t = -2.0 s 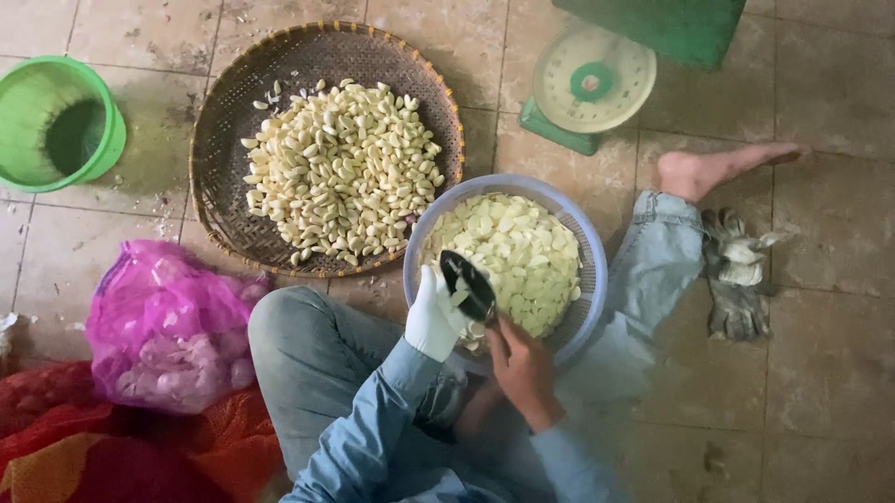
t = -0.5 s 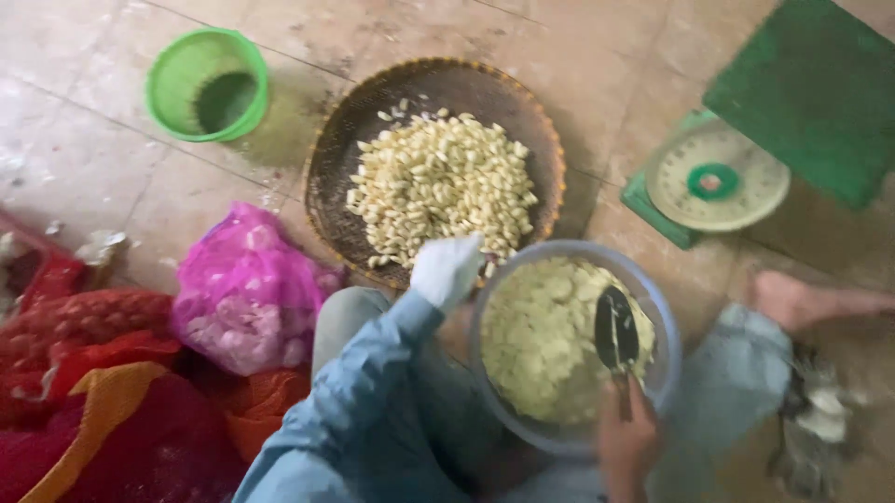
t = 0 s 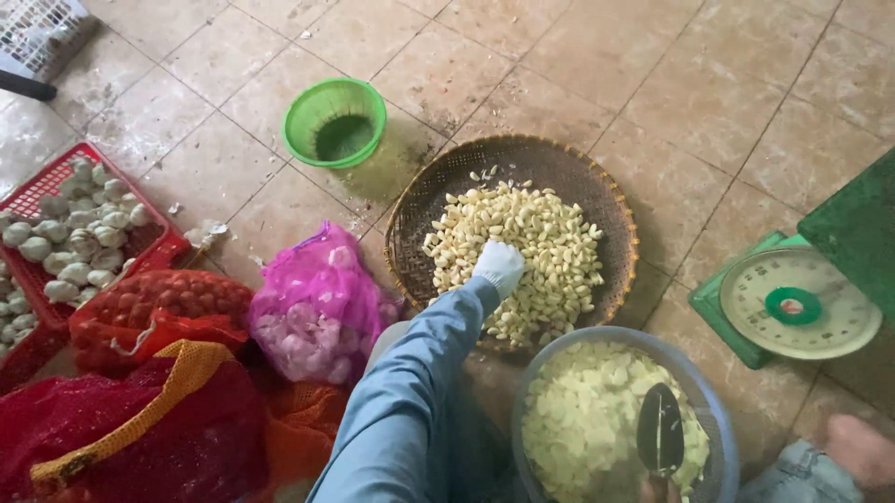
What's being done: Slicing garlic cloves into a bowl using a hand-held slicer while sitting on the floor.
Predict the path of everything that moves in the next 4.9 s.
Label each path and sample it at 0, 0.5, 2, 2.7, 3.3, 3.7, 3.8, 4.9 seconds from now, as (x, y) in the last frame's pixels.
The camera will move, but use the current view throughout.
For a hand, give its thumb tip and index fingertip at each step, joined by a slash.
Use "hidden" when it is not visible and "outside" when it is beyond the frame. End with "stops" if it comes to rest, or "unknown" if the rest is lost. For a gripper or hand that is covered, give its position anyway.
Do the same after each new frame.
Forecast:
black hand-held slicer with wooden handle: (643, 437) (629, 424) (579, 453) (593, 465) (595, 468) (624, 462) (622, 462) (677, 498)
peeled garlic cloves: hidden hidden hidden (571, 457) (580, 468) (602, 466) (598, 465) hidden
left hand: (513, 264)/(513, 261) (583, 456)/(585, 463) (567, 410)/(578, 397) (563, 413)/(593, 425) (573, 396)/(606, 426) (567, 407)/(600, 445) (571, 423)/(596, 444) outside

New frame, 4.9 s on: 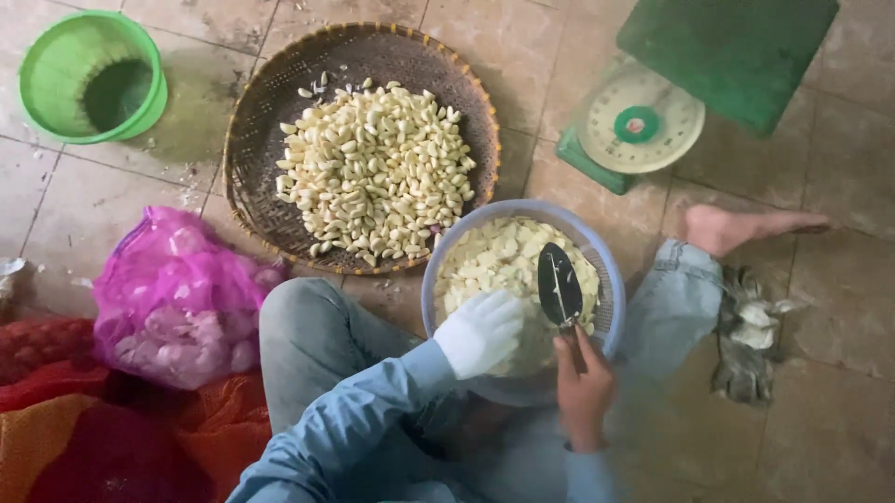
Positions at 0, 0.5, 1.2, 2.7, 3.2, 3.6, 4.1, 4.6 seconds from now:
black hand-held slicer with wooden handle: (559, 288) (515, 291) (540, 282) (495, 298) (505, 278) (506, 286) (533, 285) (545, 286)
peeled garlic cloves: hidden hidden hidden (474, 300) (491, 287) (497, 293) hidden hidden
left hand: (514, 343)/(522, 323) (489, 301)/(494, 272) (356, 149)/(349, 155) (455, 268)/(465, 265) (460, 272)/(477, 272) (460, 267)/(505, 278) (536, 333)/(541, 303) (416, 299)/(420, 283)
right hand: (556, 346)/(572, 328) (536, 343)/(517, 331) (553, 335)/(539, 339) (514, 344)/(517, 334) (520, 328)/(522, 316) (517, 339)/(527, 318) (541, 346)/(552, 325) (550, 343)/(565, 323)

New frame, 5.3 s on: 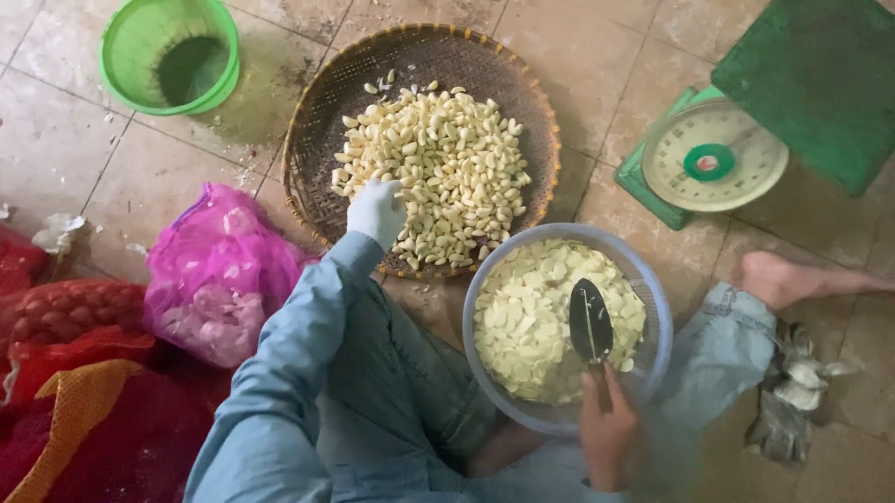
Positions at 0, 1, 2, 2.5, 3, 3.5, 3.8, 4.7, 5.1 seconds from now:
black hand-held slicer with wooden handle: (590, 323) (549, 344) (569, 327) (560, 344) (588, 325) (600, 330) (605, 327) (569, 325) (569, 350)
peeled garlic cloves: hidden hidden (557, 335) (543, 350) (576, 334) hidden hidden hidden hidden
peeled garlic cloves: hidden hidden hidden hidden hidden hidden hidden (519, 289) (537, 314)
left hand: (400, 206)/(405, 196) (522, 312)/(542, 306) (536, 306)/(559, 306) (528, 303)/(556, 308) (539, 336)/(557, 325) (572, 393)/(580, 375) (470, 238)/(467, 238) (506, 268)/(516, 260) (519, 309)/(530, 293)
right hand: (585, 384)/(605, 365) (558, 408)/(568, 380) (571, 381)/(574, 371) (564, 402)/(571, 382) (585, 383)/(602, 365) (595, 392)/(615, 376) (595, 388)/(619, 373) (565, 391)/(585, 372) (562, 415)/(580, 394)

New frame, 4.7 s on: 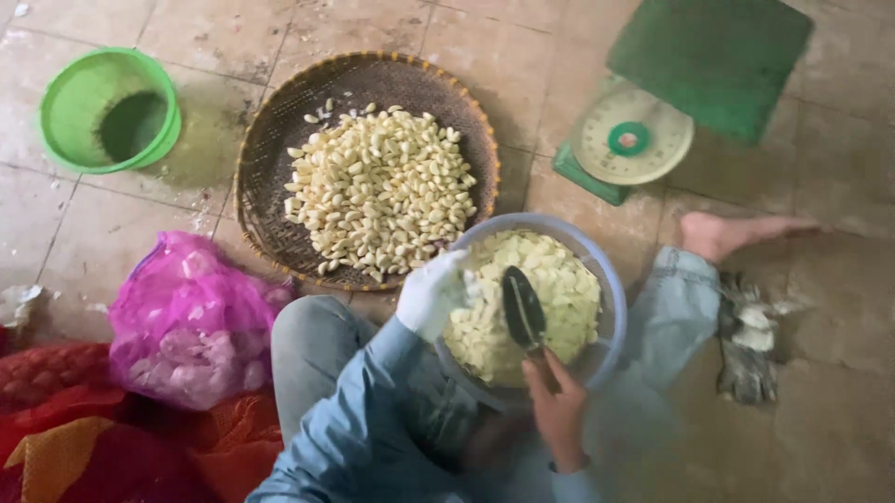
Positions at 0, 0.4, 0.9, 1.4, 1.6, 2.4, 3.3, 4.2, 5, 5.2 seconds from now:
black hand-held slicer with wooden handle: (523, 309) (525, 331) (500, 333) (498, 322) (503, 309) (511, 299) (511, 298) (510, 311) stops
peeled garlic cloves: (468, 281) (492, 303) (489, 313) (487, 324) (491, 316) (494, 309) (504, 312) (498, 321) stops
left hand: (453, 263)/(462, 255) (474, 301)/(483, 285) (468, 296)/(489, 300) (467, 295)/(486, 293) (476, 296)/(487, 297) (475, 298)/(490, 294) (479, 292)/(499, 292) (474, 295)/(506, 295) (472, 296)/(509, 307) (476, 300)/(504, 307)
right hand: (528, 372)/(545, 351) (528, 394)/(543, 372) (517, 386)/(525, 359) (511, 376)/(521, 353) (512, 356)/(519, 345) (514, 347)/(518, 337) (517, 342)/(521, 338) (514, 364)/(520, 347) (521, 370)/(533, 352) (518, 368)/(530, 349)

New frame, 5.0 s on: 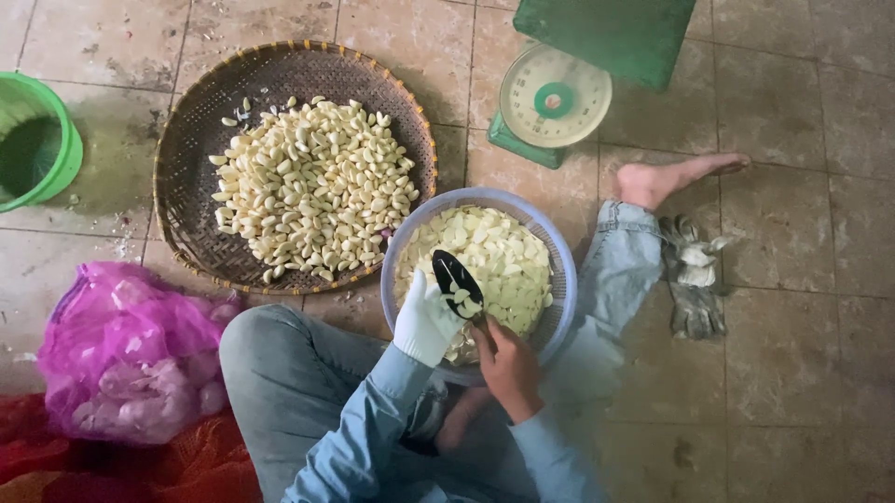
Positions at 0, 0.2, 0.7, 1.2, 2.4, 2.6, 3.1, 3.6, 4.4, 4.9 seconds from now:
black hand-held slicer with wooden handle: (459, 286) (454, 286) (461, 276) (479, 277) (503, 263) (501, 265) (462, 269) (447, 295) stops
peeled garlic cloves: hidden hidden hidden hidden hidden hidden (451, 325) (428, 300) (435, 307) (440, 300)
left hand: (416, 273)/(456, 278) (423, 278)/(452, 280) (435, 280)/(452, 283) (487, 311)/(484, 272) (382, 203)/(378, 203) (354, 202)/(361, 205) (456, 339)/(458, 311) (407, 291)/(433, 284) (400, 269)/(425, 275) (397, 268)/(444, 263)
right hand: (474, 336)/(484, 317) (471, 336)/(481, 315) (480, 328)/(488, 305) (499, 325)/(504, 299) (512, 319)/(528, 297) (509, 322)/(526, 303) (462, 334)/(470, 308) (464, 349)/(471, 327) (464, 337)/(473, 323) (464, 340)/(472, 320)

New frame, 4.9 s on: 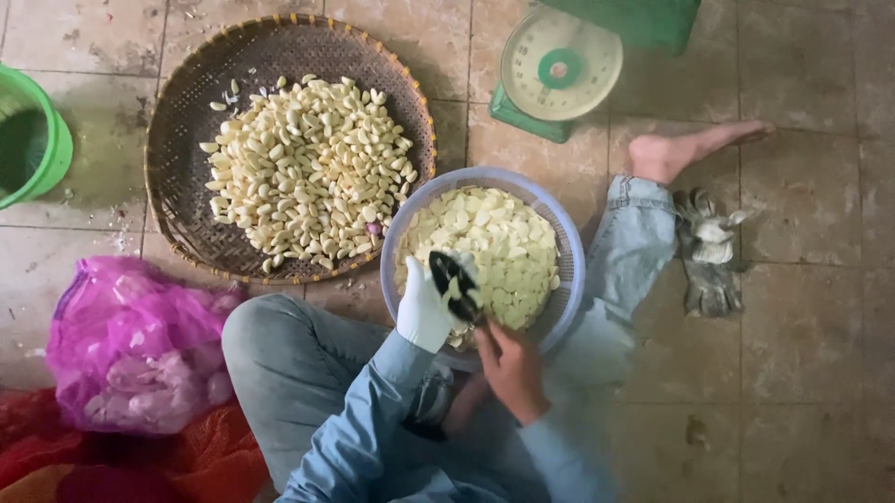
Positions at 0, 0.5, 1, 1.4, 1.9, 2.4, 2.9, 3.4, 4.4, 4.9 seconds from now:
black hand-held slicer with wooden handle: (456, 288) (466, 284) (466, 280) (472, 266) (491, 285) (485, 255) (492, 253) (452, 284) (443, 291) (487, 267)
peeled garlic cloves: (452, 291) (457, 289) (467, 277) (473, 267) hidden hidden hidden hidden hidden hidden
peeled garlic cloves: hidden hidden hidden hidden hidden hidden hidden hidden (439, 311) (475, 283)
left hand: (408, 258)/(456, 252) (412, 258)/(457, 257) (455, 256)/(466, 260) (464, 265)/(465, 271) (490, 297)/(486, 260) (356, 235)/(352, 231) (359, 219)/(353, 220) (403, 264)/(415, 250) (407, 263)/(429, 258) (419, 271)/(450, 265)
right hand: (477, 333)/(485, 312) (485, 330)/(497, 317) (487, 330)/(505, 314) (489, 312)/(503, 297) (498, 320)/(505, 301) (501, 311)/(514, 290) (505, 308)/(519, 287) (477, 338)/(478, 315) (469, 330)/(468, 315) (497, 312)/(503, 296)

